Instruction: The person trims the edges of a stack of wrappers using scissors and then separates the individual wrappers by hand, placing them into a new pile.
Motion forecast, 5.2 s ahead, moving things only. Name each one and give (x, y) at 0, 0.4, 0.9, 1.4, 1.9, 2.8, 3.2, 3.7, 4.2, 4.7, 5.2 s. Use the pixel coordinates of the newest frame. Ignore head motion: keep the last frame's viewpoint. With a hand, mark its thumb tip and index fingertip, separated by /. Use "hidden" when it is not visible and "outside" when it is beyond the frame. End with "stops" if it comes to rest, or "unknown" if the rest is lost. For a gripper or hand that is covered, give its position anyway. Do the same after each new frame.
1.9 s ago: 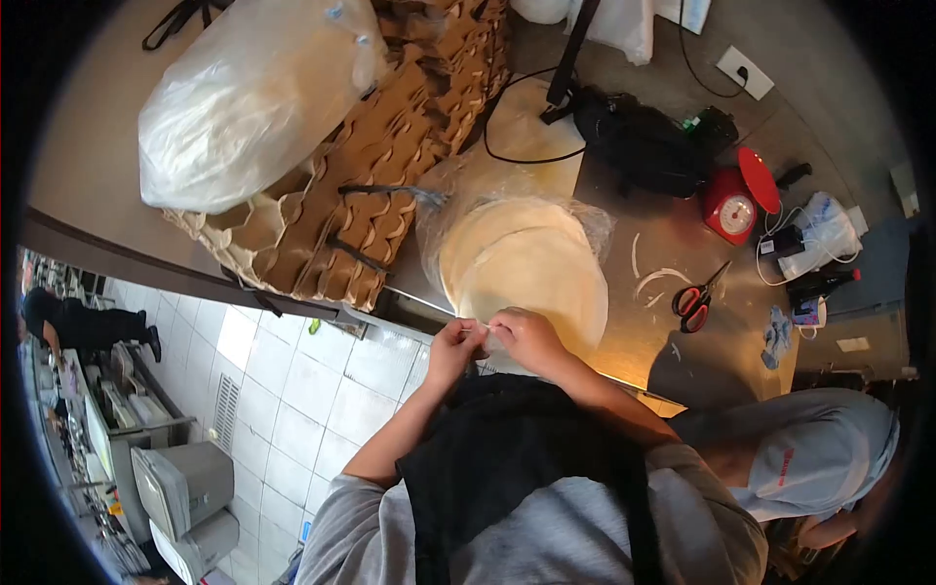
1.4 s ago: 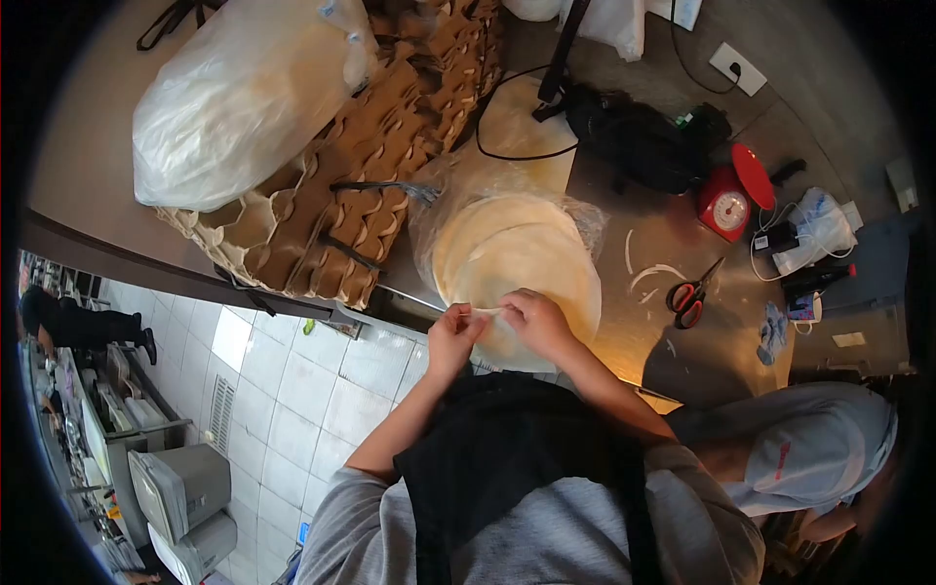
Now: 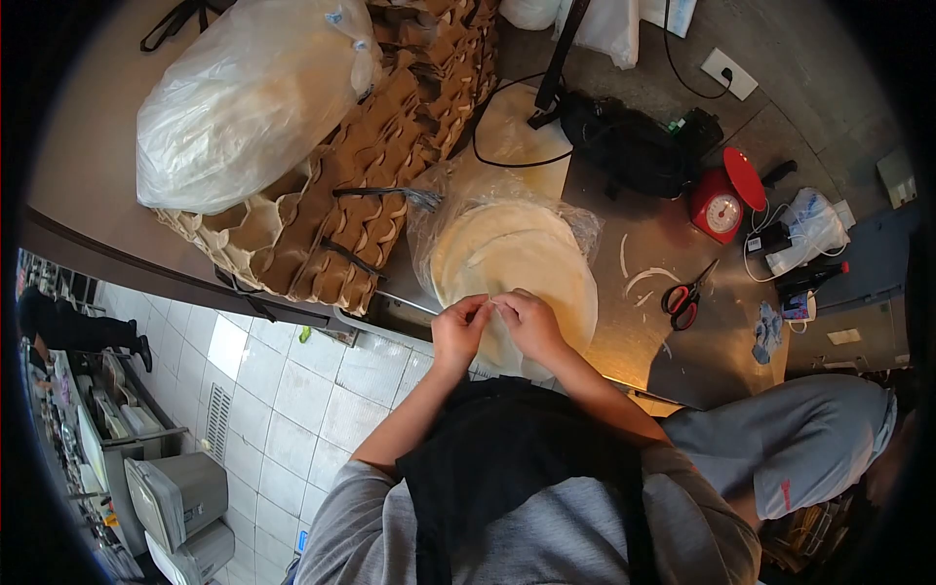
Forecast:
thin round wrapper: (521, 300) (523, 297) (515, 303) (512, 309) (515, 304) (508, 305) (507, 307) (506, 313) stops
thin round wrapper: (518, 303) (521, 300) (512, 306) (509, 311) (512, 307) (505, 307) (505, 310) (503, 316) stops
left hand: (488, 307)/(483, 300) (491, 311)/(489, 305) (495, 305)/(487, 296) (493, 305)/(492, 293) (489, 308)/(493, 294) (488, 295)/(482, 290) (484, 295)/(483, 293) (480, 294)/(481, 295) (493, 290)/(488, 284) stops
right hand: (502, 307)/(497, 303) (503, 314)/(500, 305) (509, 309)/(506, 300) (505, 306)/(505, 299) (504, 307)/(505, 302) (499, 303)/(499, 299) (509, 298)/(508, 297) (513, 290)/(512, 288) (504, 290)/(502, 284) (510, 297)/(501, 286) (507, 299)/(499, 288)

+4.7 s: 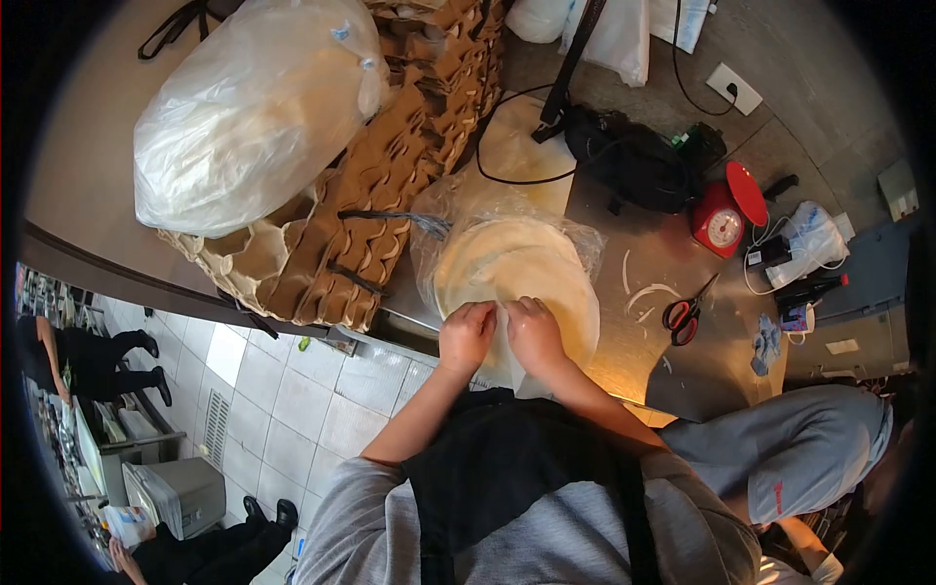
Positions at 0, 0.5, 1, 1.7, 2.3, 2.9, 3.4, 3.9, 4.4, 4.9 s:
thin round wrapper: (509, 333) (508, 335) (509, 333) (525, 336) (553, 341) (532, 320) (533, 337) (534, 348) (561, 335) (553, 338)
thin round wrapper: (506, 336) (505, 338) (506, 336) (522, 338) (550, 343) (529, 322) (530, 339) (532, 350) (558, 337) (550, 340)
left hand: (493, 312)/(492, 305) (497, 311)/(492, 298) (493, 310)/(493, 303) (482, 316)/(493, 295) (553, 328)/(544, 324) (491, 362)/(480, 335) (529, 331)/(520, 310) (532, 292)/(535, 294) (552, 318)/(552, 320) (553, 309)/(552, 305)
right hand: (514, 317)/(506, 305) (511, 318)/(504, 307) (514, 327)/(507, 310) (529, 301)/(526, 284) (620, 362)/(619, 352) (588, 318)/(585, 313) (528, 299)/(533, 299) (546, 333)/(545, 333) (578, 309)/(574, 310) (564, 326)/(562, 326)

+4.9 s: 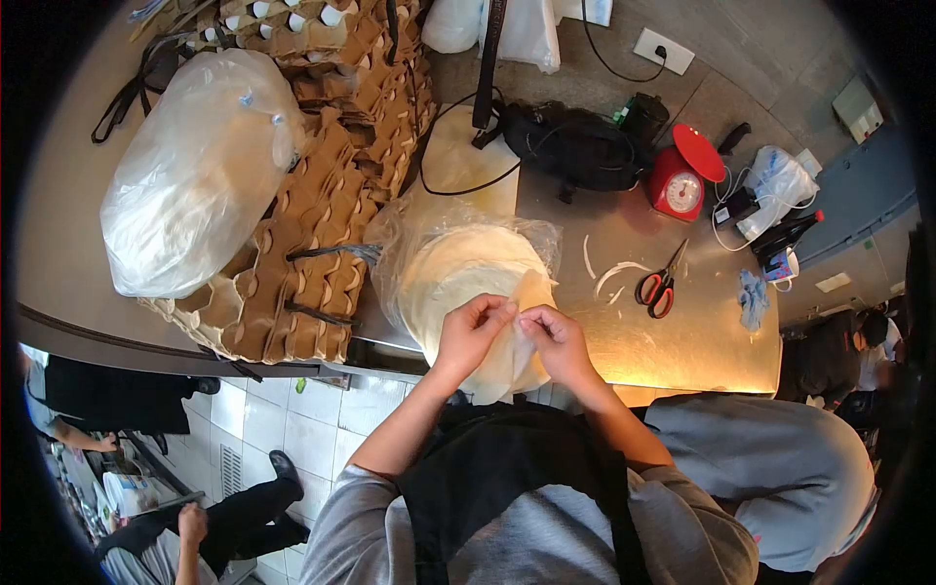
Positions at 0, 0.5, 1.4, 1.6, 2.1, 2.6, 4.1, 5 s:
thin round wrapper: (515, 336) (514, 339) (511, 347) (512, 354) (521, 349) (575, 349) (557, 321) (532, 329)
thin round wrapper: (512, 339) (511, 342) (508, 350) (509, 357) (519, 352) (573, 351) (555, 324) (529, 332)
left hand: (507, 308)/(507, 305) (502, 315)/(503, 314) (509, 327)/(508, 318) (512, 331)/(513, 319) (506, 338)/(514, 316) (569, 357)/(580, 326) (513, 326)/(510, 326) (493, 312)/(489, 310)
right hand: (523, 322)/(522, 323) (529, 309)/(530, 310) (515, 321)/(520, 318) (517, 325)/(526, 316) (540, 321)/(545, 320) (598, 331)/(596, 331) (520, 324)/(523, 317) (550, 305)/(551, 303)

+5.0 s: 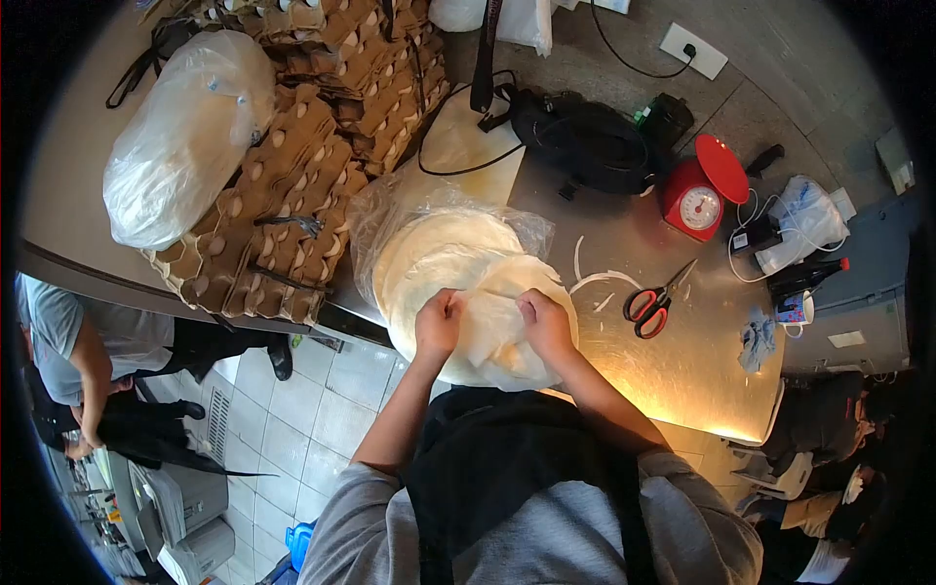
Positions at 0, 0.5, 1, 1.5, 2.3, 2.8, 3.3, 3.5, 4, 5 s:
thin round wrapper: (497, 325) (507, 328) (504, 328) (507, 333) (506, 339) (515, 329) (531, 327) (576, 331) (511, 327) (520, 319)
thin round wrapper: (494, 328) (504, 331) (501, 331) (504, 336) (503, 342) (506, 334) (515, 335) (558, 340) (502, 331) (511, 325)
left hand: (460, 301)/(458, 297) (484, 311)/(482, 305) (475, 295)/(476, 299) (491, 301)/(483, 304) (501, 305)/(493, 304) (477, 293)/(472, 298) (471, 291)/(463, 295) (518, 304)/(512, 307) (472, 310)/(467, 285) (497, 280)/(485, 253)
right hand: (521, 303)/(522, 302) (506, 299)/(508, 296) (521, 296)/(523, 295) (506, 300)/(509, 298) (513, 303)/(514, 302) (549, 295)/(549, 292) (573, 297)/(573, 294) (619, 295)/(617, 297) (499, 277)/(511, 278) (539, 286)/(543, 284)

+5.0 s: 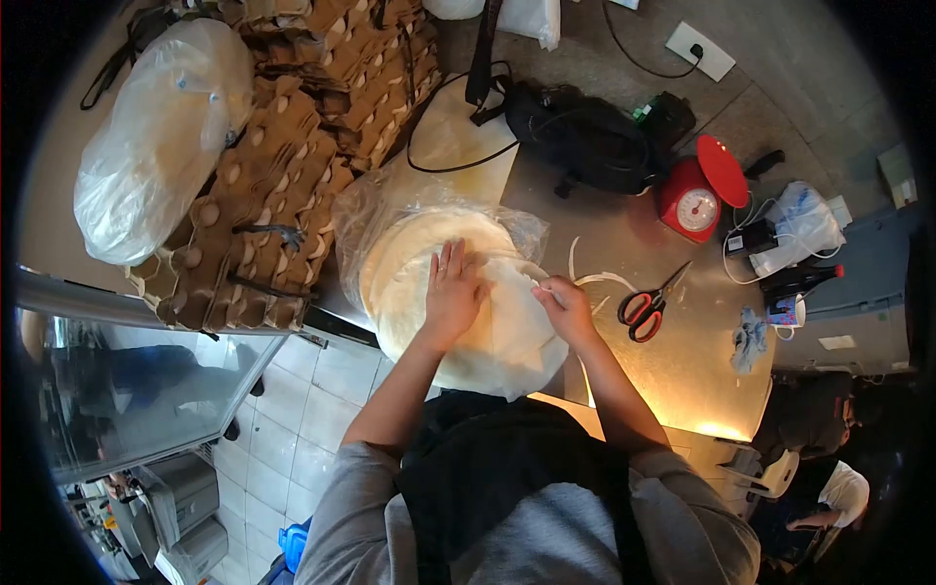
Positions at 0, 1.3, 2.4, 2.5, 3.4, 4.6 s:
thin round wrapper: (515, 325) (511, 338) (518, 312) (520, 293) (647, 316) (593, 258)
thin round wrapper: (505, 331) (503, 342) (480, 343) (472, 334) (457, 310) (486, 296)
red and black scissors: (649, 304) (649, 304) (649, 304) (649, 304) (649, 304) (666, 286)
left hand: (490, 284)/(478, 255) (511, 304)/(514, 295) (485, 283)/(481, 294) (467, 279)/(467, 289) (389, 254)/(401, 262) (440, 238)/(448, 243)
right hand: (534, 291)/(538, 288) (526, 312)/(536, 306) (562, 285)/(570, 288) (579, 280)/(585, 286) (726, 275)/(723, 283) (642, 309)/(646, 300)

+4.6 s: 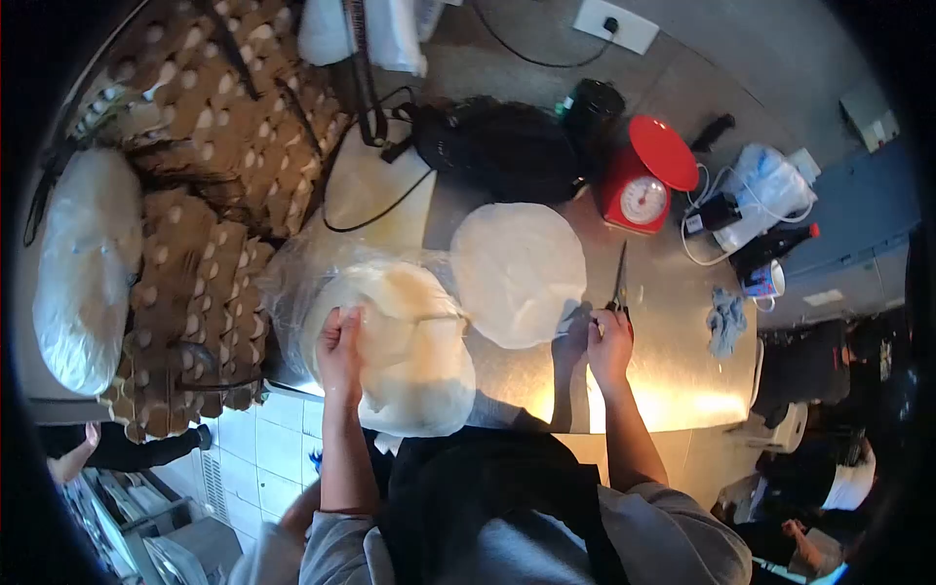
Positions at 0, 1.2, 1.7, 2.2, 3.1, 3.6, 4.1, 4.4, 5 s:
thin round wrapper: (518, 273) (518, 273) (518, 273) (537, 276) (431, 327) (644, 374) (584, 342) (591, 349) (566, 326)
thin round wrapper: (409, 358) (563, 241) (530, 272) (531, 273) (434, 324) (627, 363) (578, 338) (586, 344) (560, 322)
wrapper trimming strips: hidden hidden hidden hidden (595, 303) (591, 433) (627, 477) (634, 484) (661, 500)
red and black scissors: (619, 292) (647, 311) stops
left hand: (351, 310)/(361, 312) (505, 261)/(528, 249) (468, 264)/(475, 245) (503, 235)/(494, 222) (369, 296)/(361, 258) (643, 324)/(636, 300) (526, 326)/(522, 317) (533, 355)/(523, 328) (563, 272)/(558, 257)
right hand: (594, 325)/(596, 315) (624, 282)/(622, 272) (585, 297)/(592, 281) (569, 273)/(573, 270) (580, 310)/(580, 304) (581, 436)/(580, 427) (617, 475)/(619, 479) (627, 482)/(627, 486) (648, 498)/(651, 498)

